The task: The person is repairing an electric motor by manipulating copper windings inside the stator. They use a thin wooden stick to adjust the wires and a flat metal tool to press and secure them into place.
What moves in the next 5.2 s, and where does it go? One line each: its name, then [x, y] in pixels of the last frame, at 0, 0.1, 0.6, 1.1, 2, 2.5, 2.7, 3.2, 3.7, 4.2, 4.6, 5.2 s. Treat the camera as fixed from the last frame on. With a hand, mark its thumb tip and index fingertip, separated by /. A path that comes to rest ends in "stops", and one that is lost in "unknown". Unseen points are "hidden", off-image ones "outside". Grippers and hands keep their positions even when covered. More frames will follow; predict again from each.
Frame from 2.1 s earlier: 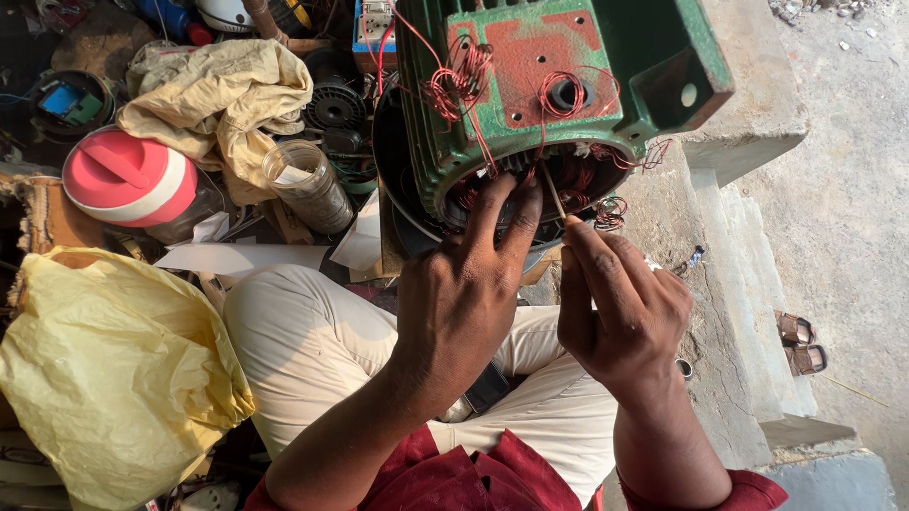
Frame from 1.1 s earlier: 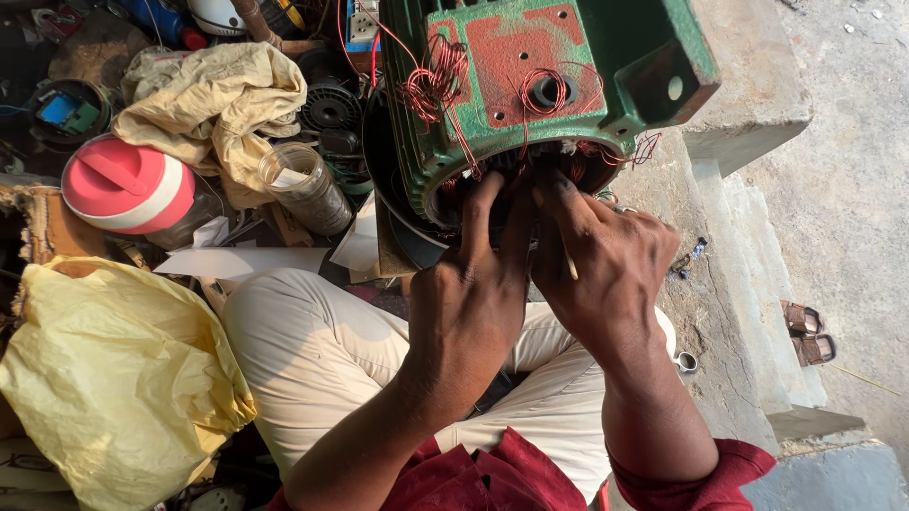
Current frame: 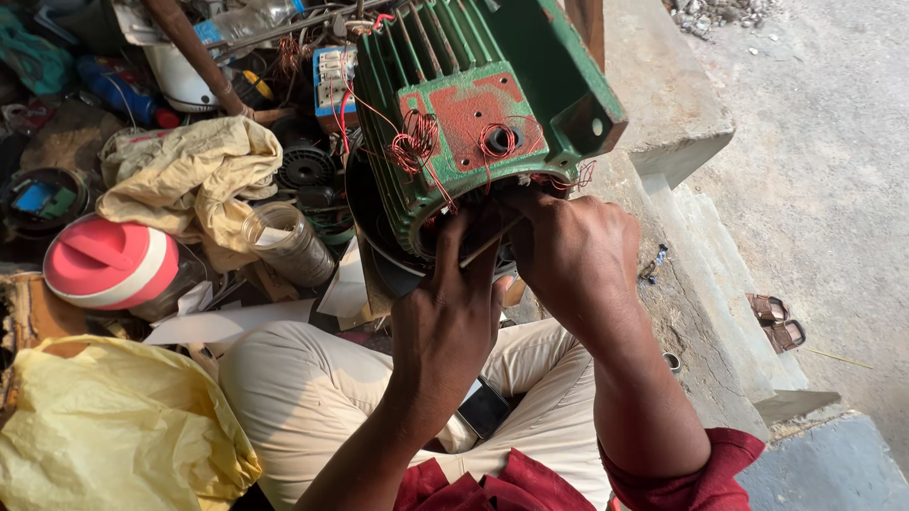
thin wooden stick: [497, 238] [499, 243] [577, 259] [653, 340] hidden hidden hidden hidden hidden hidden hidden hidden
left hand: [499, 284]/[490, 219] [503, 285]/[491, 224] [499, 277]/[485, 212] [508, 284]/[481, 214] [507, 281]/[487, 215] [499, 280]/[481, 212] [503, 281]/[484, 216] [500, 272]/[477, 205] [511, 277]/[497, 213] [510, 274]/[491, 212] [515, 268]/[499, 205] [517, 266]/[504, 205]
right hand: [513, 226]/[505, 207] [511, 233]/[506, 209] [584, 274]/[586, 264] [642, 339]/[650, 333] [553, 366]/[564, 327] [563, 369]/[574, 331] [560, 373]/[570, 335] [554, 379]/[563, 343] [549, 372]/[559, 338] [550, 372]/[559, 340] [543, 378]/[552, 346] [546, 379]/[555, 351]

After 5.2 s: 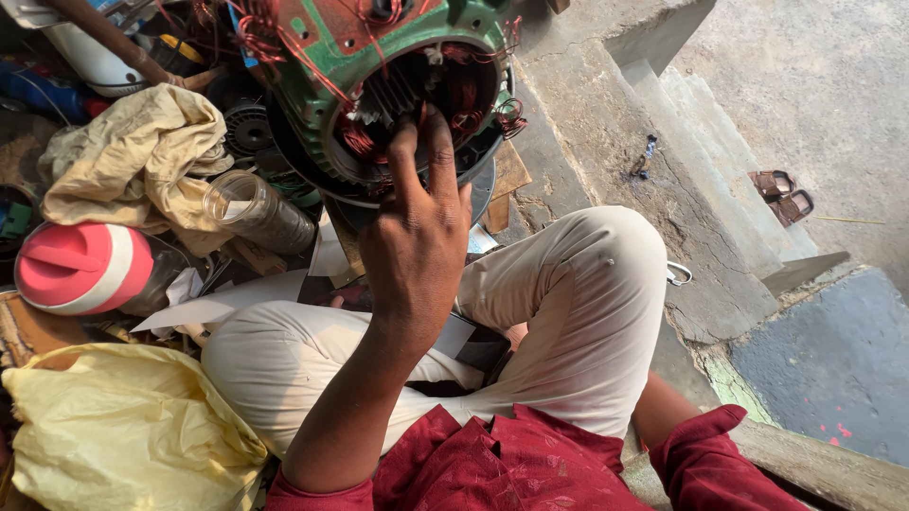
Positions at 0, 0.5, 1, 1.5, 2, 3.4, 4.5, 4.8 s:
flat dark metal bar: hidden hidden hidden [706, 277] [583, 229] [537, 63] [493, 101] [439, 68]
left hand: [467, 184]/[426, 111] [447, 218]/[412, 150] [449, 215]/[414, 149] [472, 213]/[440, 150] [428, 186]/[399, 122] [465, 115]/[440, 86] [463, 120]/[433, 87] [461, 106]/[432, 82]
right hand: [546, 304]/[551, 275] [561, 298]/[573, 272] [568, 278]/[584, 258] [702, 254]/[753, 234] [624, 258]/[642, 213] [576, 107]/[566, 82] [508, 130]/[494, 96] [418, 68]/[412, 53]

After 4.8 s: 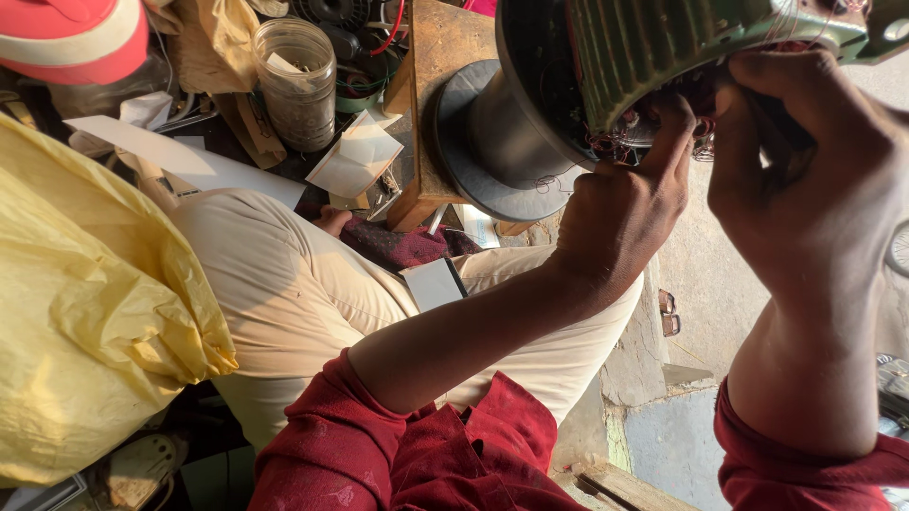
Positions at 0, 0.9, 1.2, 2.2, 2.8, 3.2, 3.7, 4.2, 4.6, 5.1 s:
flat dark metal bar: [767, 121] [780, 145] [795, 138] hidden [764, 155] [746, 163] [779, 170] [774, 152] [782, 125] [777, 108]
left hand: [656, 146]/[648, 110] [630, 146]/[633, 107] [630, 146]/[647, 108] [624, 135]/[627, 81] [637, 139]/[635, 103] [630, 153]/[631, 109] [636, 134]/[637, 103] [630, 144]/[644, 101] [662, 141]/[640, 119] [668, 139]/[657, 109]
right hand: [738, 106]/[752, 92] [764, 170]/[748, 156] [777, 136]/[752, 136] [811, 145]/[787, 141] [844, 249]/[816, 214] [788, 247]/[796, 187] [778, 226]/[795, 195] [755, 207]/[770, 175] [749, 140]/[760, 110] [765, 116]/[777, 86]

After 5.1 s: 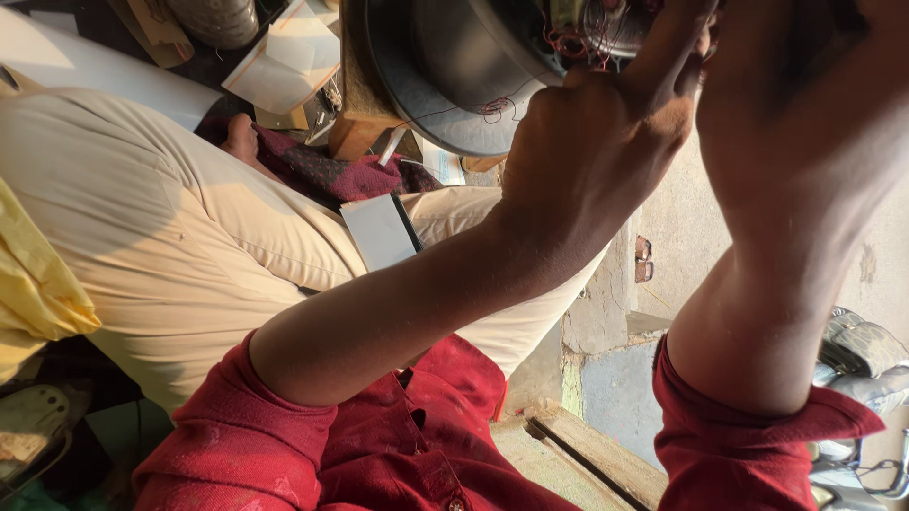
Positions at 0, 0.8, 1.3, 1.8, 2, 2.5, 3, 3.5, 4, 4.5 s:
flat dark metal bar: [817, 31] [844, 113] [793, 114] [848, 146] [837, 153] [817, 150] [824, 155] [828, 145] [808, 155] [855, 129]
left hand: [670, 70]/[660, 26] [668, 131]/outside [656, 126]/[674, 11] [682, 123]/outside [672, 115]/outside [620, 91]/[655, 0] [634, 81]/outside [620, 90]/outside [611, 105]/[655, 6] [615, 122]/[658, 11]
right hand: [799, 41]/outside [865, 164]/[880, 132] [780, 126]/[812, 106] [806, 159]/[854, 144] [796, 125]/[842, 98] [789, 89]/[810, 52] [794, 88]/[806, 59] [797, 96]/[803, 70] [784, 93]/[784, 77] [840, 68]/[825, 58]

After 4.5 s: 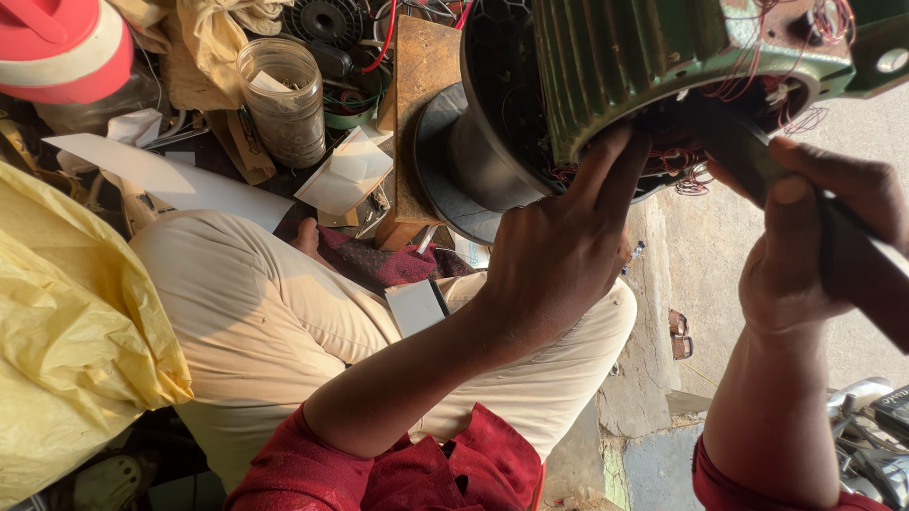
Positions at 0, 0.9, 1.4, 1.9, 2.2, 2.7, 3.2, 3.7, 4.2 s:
flat dark metal bar: [821, 227] [759, 244] [713, 277] [768, 277] [790, 265] [782, 271] [800, 264] [777, 181] [849, 272]
left hand: [604, 219]/[628, 139] [642, 237]/[630, 128] [633, 227]/[624, 159] [649, 241]/[651, 138] [648, 235]/[653, 136] [661, 239]/[654, 135] [655, 228]/[658, 134] [666, 231]/[666, 138] [672, 246]/[672, 151]
right hand: [796, 177]/[786, 165] [780, 235]/[781, 205] [700, 225]/[704, 208] [739, 222]/[749, 193] [767, 201]/[773, 179] [765, 229]/[769, 211] [761, 179]/[772, 151] [710, 118]/[712, 88] [791, 208]/[798, 174]

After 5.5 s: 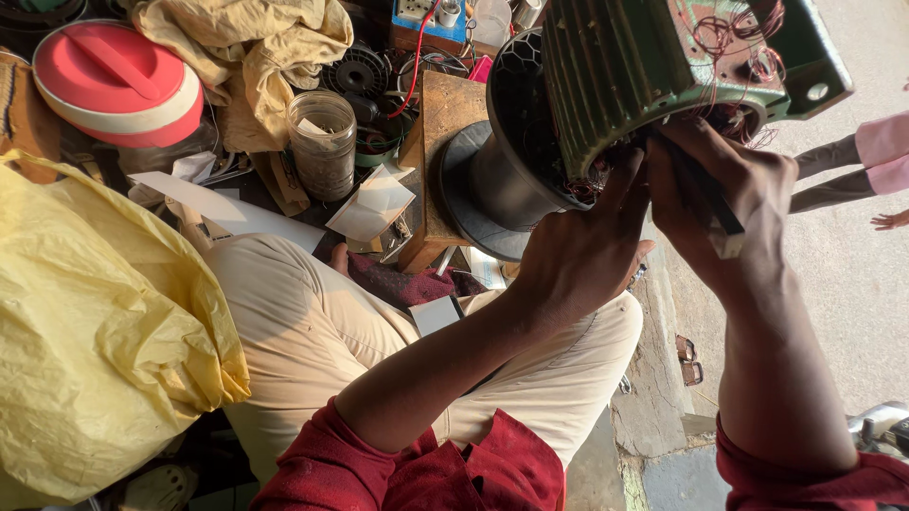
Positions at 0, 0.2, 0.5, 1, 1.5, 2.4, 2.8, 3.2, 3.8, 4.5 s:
flat dark metal bar: [696, 185] [711, 175] [781, 206] [780, 249] [774, 250] [779, 214] [723, 180] [763, 256] [731, 183] [787, 229]
left hand: [647, 251]/[638, 169] [644, 249]/[642, 164] [654, 247]/[661, 160] [657, 257]/[661, 165] [660, 250]/[657, 166] [630, 213]/[640, 160] [663, 250]/[660, 164] [644, 242]/[658, 189] [631, 219]/[667, 163] [633, 219]/[651, 157]
right hand: [665, 143]/[661, 129] [674, 133]/[672, 124] [721, 150]/[728, 130] [742, 211]/[747, 183] [721, 187]/[720, 166] [722, 173]/[719, 157] [686, 144]/[683, 122] [723, 216]/[728, 187] [687, 143]/[683, 129] [737, 189]/[738, 166]

